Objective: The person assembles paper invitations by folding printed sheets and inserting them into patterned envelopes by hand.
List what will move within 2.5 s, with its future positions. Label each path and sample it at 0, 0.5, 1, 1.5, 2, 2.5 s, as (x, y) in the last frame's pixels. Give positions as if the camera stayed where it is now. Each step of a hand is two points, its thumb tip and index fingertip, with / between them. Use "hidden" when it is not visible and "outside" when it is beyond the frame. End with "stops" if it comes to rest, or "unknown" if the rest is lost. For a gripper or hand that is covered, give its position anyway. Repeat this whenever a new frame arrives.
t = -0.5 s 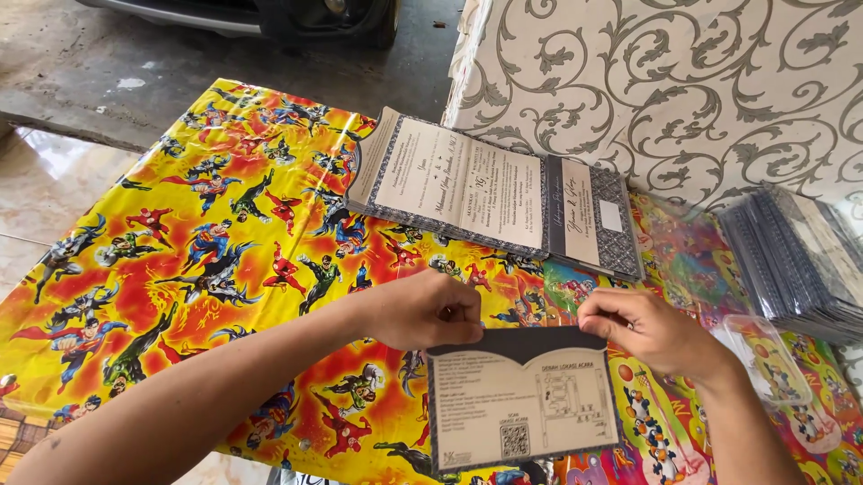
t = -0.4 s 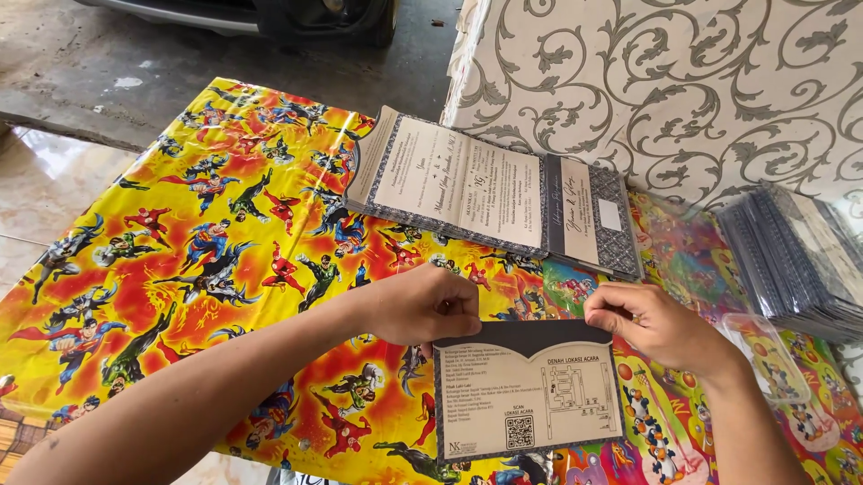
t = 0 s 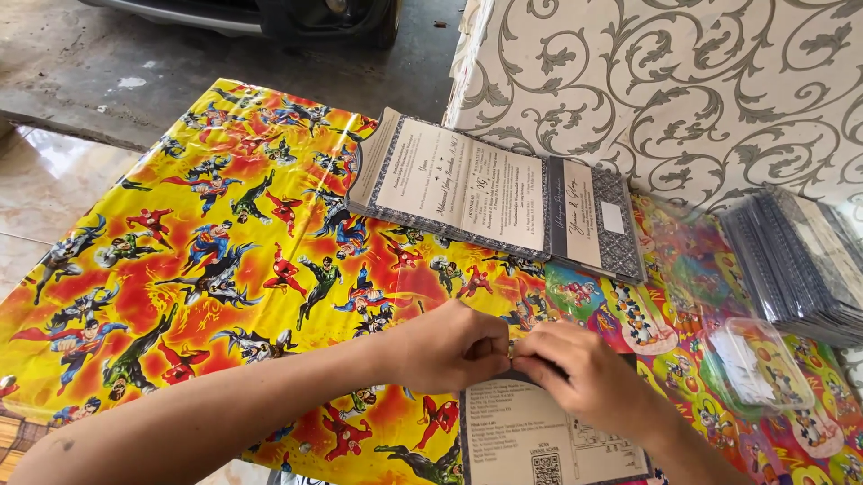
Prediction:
folded navy and cream invitation: (553, 424) (530, 370) (530, 341) (536, 266) (527, 388) (539, 374)
left hand: (502, 362)/(484, 366) (483, 315)/(473, 320) (462, 276)/(458, 287) (466, 258)/(480, 297) (470, 335)/(481, 336) (477, 304)/(485, 297)
right hand: (518, 365)/(521, 361) (594, 318)/(593, 321) (630, 285)/(612, 281) (598, 286)/(603, 289) (578, 300)/(574, 263) (565, 311)/(576, 259)

